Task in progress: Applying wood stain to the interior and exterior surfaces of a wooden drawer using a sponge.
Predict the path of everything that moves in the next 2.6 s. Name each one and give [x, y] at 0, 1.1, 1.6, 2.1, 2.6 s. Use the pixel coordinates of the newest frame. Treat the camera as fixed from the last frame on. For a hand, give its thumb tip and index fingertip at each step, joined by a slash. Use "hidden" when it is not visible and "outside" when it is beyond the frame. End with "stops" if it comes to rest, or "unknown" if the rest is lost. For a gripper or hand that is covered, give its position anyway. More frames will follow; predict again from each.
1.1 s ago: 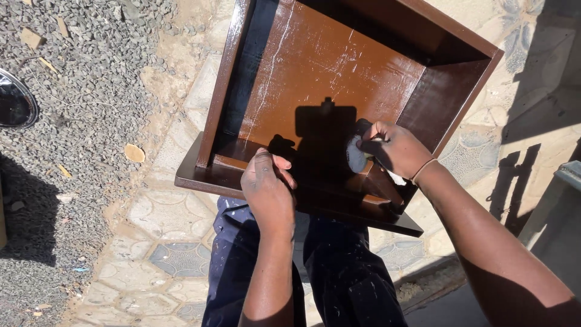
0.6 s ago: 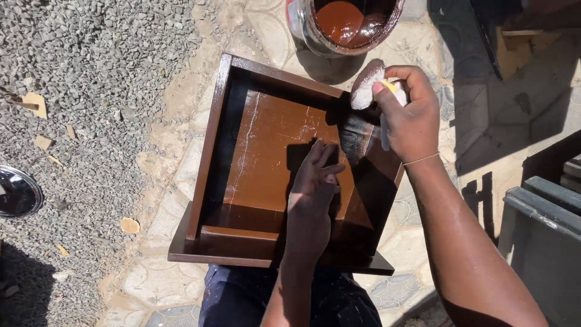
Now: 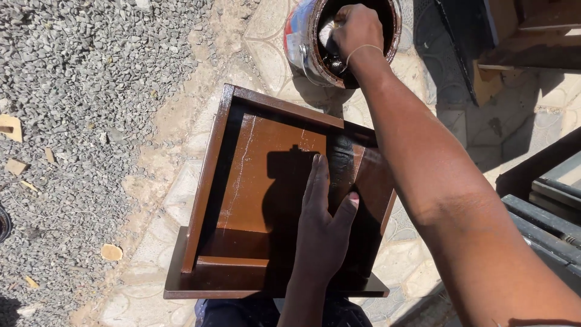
brown wooden drawer: [281, 195] [273, 189] [272, 191] [268, 194] [270, 195]
stained white sponge applicator: [330, 36] [343, 59] [341, 55] [353, 57] [345, 47]
left hand: [355, 196]/[322, 158] [323, 200]/[312, 182] [302, 206]/[303, 193] [315, 213]/[319, 193] [328, 216]/[323, 179]
right hand: [342, 35]/[336, 19] [355, 47]/[346, 49] [348, 40]/[349, 45] [360, 46]/[361, 47] [354, 36]/[356, 43]

